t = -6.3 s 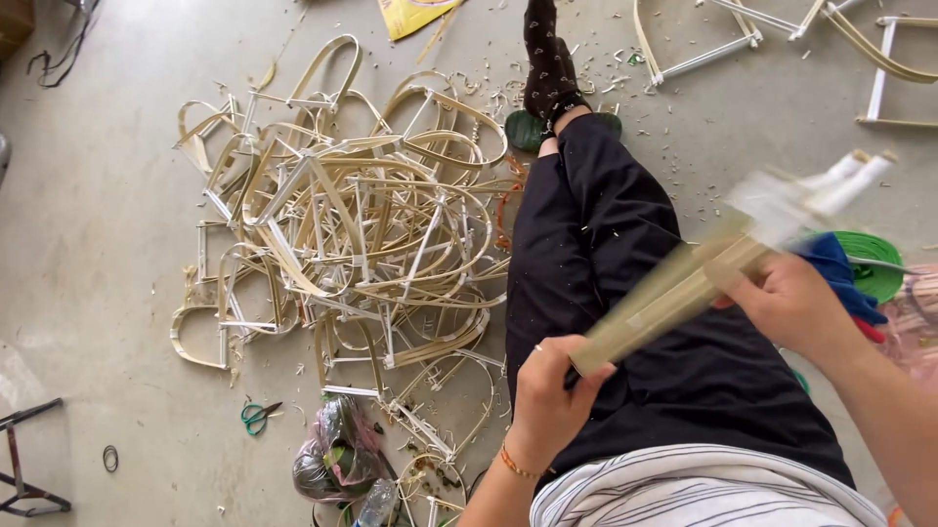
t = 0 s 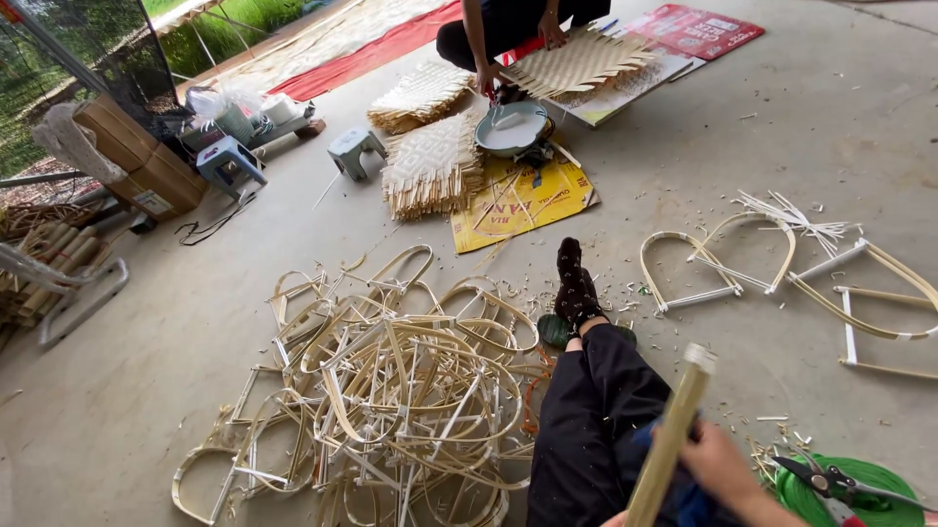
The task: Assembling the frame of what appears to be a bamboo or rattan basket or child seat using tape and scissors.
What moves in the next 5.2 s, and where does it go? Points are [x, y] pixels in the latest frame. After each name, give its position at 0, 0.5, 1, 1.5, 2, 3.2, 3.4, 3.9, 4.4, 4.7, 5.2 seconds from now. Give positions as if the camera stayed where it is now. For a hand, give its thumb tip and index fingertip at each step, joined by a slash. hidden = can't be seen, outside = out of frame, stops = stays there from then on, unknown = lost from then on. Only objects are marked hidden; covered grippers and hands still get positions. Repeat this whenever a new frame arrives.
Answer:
U-shaped bamboo frame with white crossbar: hidden hidden [667, 479] [652, 489] [677, 488] [694, 446] [745, 485] [597, 466] [653, 484] [671, 488] [715, 515]
blue cloth: [667, 454] [683, 477] [666, 483] [685, 473] [668, 523] outside outside outside [690, 522] outside outside
right hand: [666, 441]/[667, 436] [651, 475]/[657, 466] [662, 444]/[665, 447] [663, 485]/[662, 481] [657, 504]/[651, 492] outside/[661, 521] [705, 515]/[691, 511] outside [693, 509]/[676, 499] outside/[658, 503] [676, 513]/[663, 501]

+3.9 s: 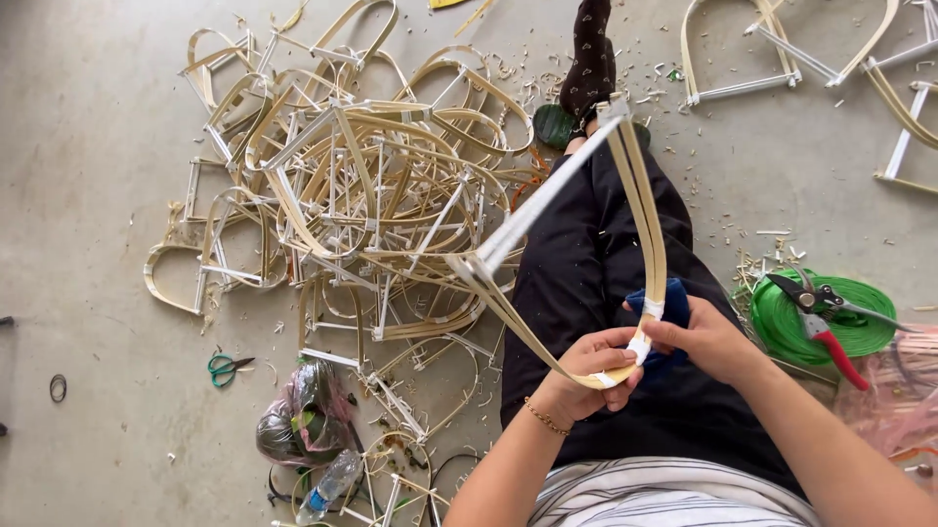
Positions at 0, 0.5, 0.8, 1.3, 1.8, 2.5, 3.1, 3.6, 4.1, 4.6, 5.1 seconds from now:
U-shaped bamboo frame with white crossbar: [579, 256] [637, 269] [654, 270] [697, 293] [659, 266] [653, 275] [639, 298] [618, 280] [634, 297] [618, 320] [647, 341]
blue cloth: [663, 315] [674, 304] [625, 317] [660, 315] [635, 287] [635, 340] [698, 252] [651, 309] [872, 398] stops
left hand: [632, 354]/[656, 343] [627, 340]/[636, 326] [627, 339]/[632, 325] [615, 346]/[628, 320] [614, 355]/[628, 325] [612, 357]/[624, 338] [611, 392]/[621, 379] [604, 373]/[620, 354] [618, 388]/[649, 371] [560, 286]/[538, 247] [549, 260]/[548, 243]
right hand: [647, 324]/[631, 311] [674, 288]/[657, 279] [630, 320]/[638, 284] [655, 292]/[643, 281] [625, 293]/[641, 297] [620, 309]/[630, 293] [658, 272]/[666, 269] [660, 313]/[669, 309] [755, 295]/[742, 269] [693, 296]/[677, 300] [697, 372]/[699, 352]

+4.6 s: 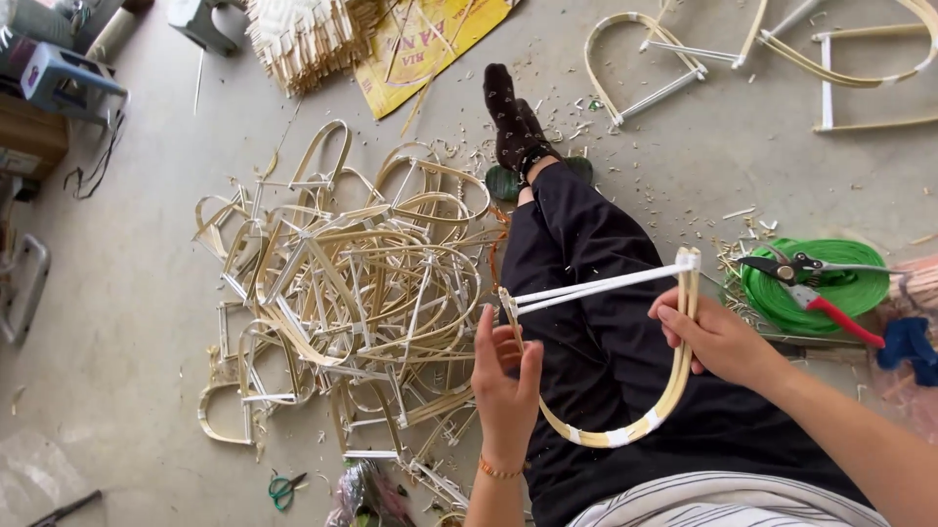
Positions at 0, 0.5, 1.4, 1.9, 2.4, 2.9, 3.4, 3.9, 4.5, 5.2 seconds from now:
U-shaped bamboo frame with white crossbar: [604, 351] [630, 368] [578, 435] [571, 430] [621, 414] [552, 453] [607, 473] [628, 484] [580, 390] [574, 447]
red-handled pruning shears: [802, 284] [802, 284] [802, 284] [802, 284] [802, 284] [833, 289] [678, 410] [664, 405] [680, 319] [635, 346]
left hand: [522, 342]/[498, 308] [512, 317]/[509, 301] [649, 442]/[645, 426] [644, 432]/[632, 422] [577, 341]/[582, 306] [567, 355]/[588, 357] [593, 377]/[611, 369] [609, 381]/[626, 381] [503, 323]/[500, 295] [553, 343]/[561, 322]
right hand: [665, 312]/[655, 317] [695, 384]/[693, 362] [681, 421]/[687, 442] [651, 419]/[658, 437] [862, 344]/[886, 272] [842, 318]/[862, 292] [750, 474]/[703, 388] [728, 464]/[684, 379] [687, 387]/[667, 347] [676, 388]/[648, 316]

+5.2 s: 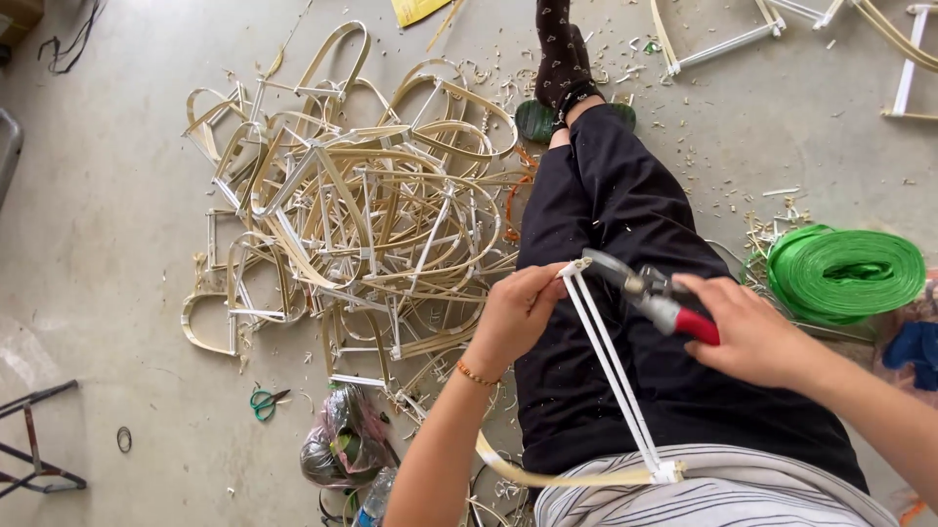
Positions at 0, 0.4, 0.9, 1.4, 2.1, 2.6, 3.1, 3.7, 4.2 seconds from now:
U-shaped bamboo frame with white crossbar: [579, 395] [544, 405] [547, 428] [554, 422] [541, 391] [588, 420] [589, 418] [592, 416] [533, 359]
red-handled pruning shears: [657, 300] [629, 312] [629, 312] [629, 312] [685, 313] [687, 362] [697, 355] [692, 312] [854, 243]
left hand: [571, 289]/[582, 268] [599, 386]/[601, 377] [623, 436]/[619, 424] [627, 436]/[618, 423] [502, 281]/[504, 245] [593, 329]/[609, 320] [605, 325]/[621, 322] [608, 326]/[623, 323] [530, 259]/[527, 221]
right hand: [686, 348]/[669, 272] [668, 380]/[665, 396] [649, 425]/[678, 445] [642, 423]/[642, 443] [726, 341]/[722, 305] [722, 430]/[676, 336] [734, 431]/[686, 337] [711, 371]/[705, 345] [840, 280]/[848, 261]

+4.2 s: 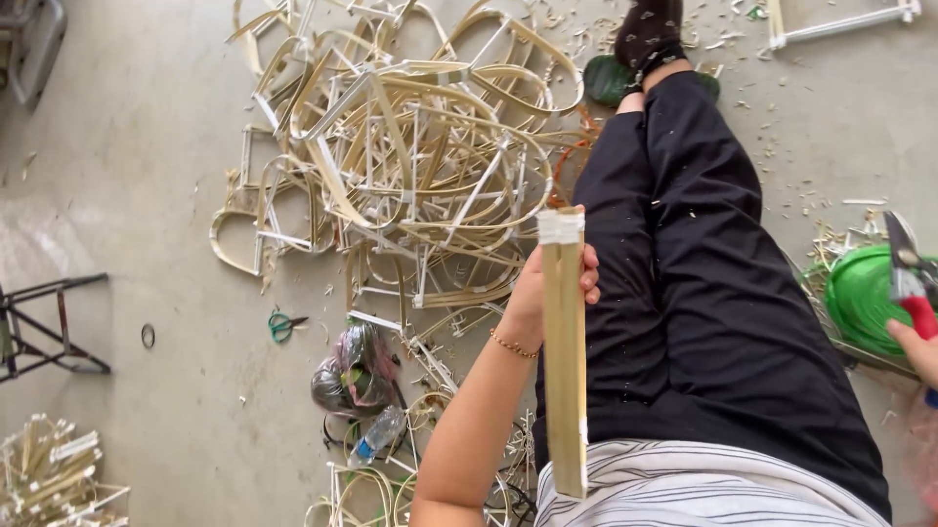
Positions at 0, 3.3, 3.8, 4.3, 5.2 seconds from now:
U-shaped bamboo frame with white crossbar: hidden outside [838, 114] stops
U-shaped bamboo frame with white crossbar: hidden outside [857, 149] stops
U-shaped bamboo frame with white crossbar: outside outside outside outside [704, 278]
U-shaped bamboo frame with white crossbar: outside outside outside outside [390, 259]
right hand: [887, 321]/[899, 303] [844, 62]/[865, 24] outside outside [903, 390]/[832, 399]

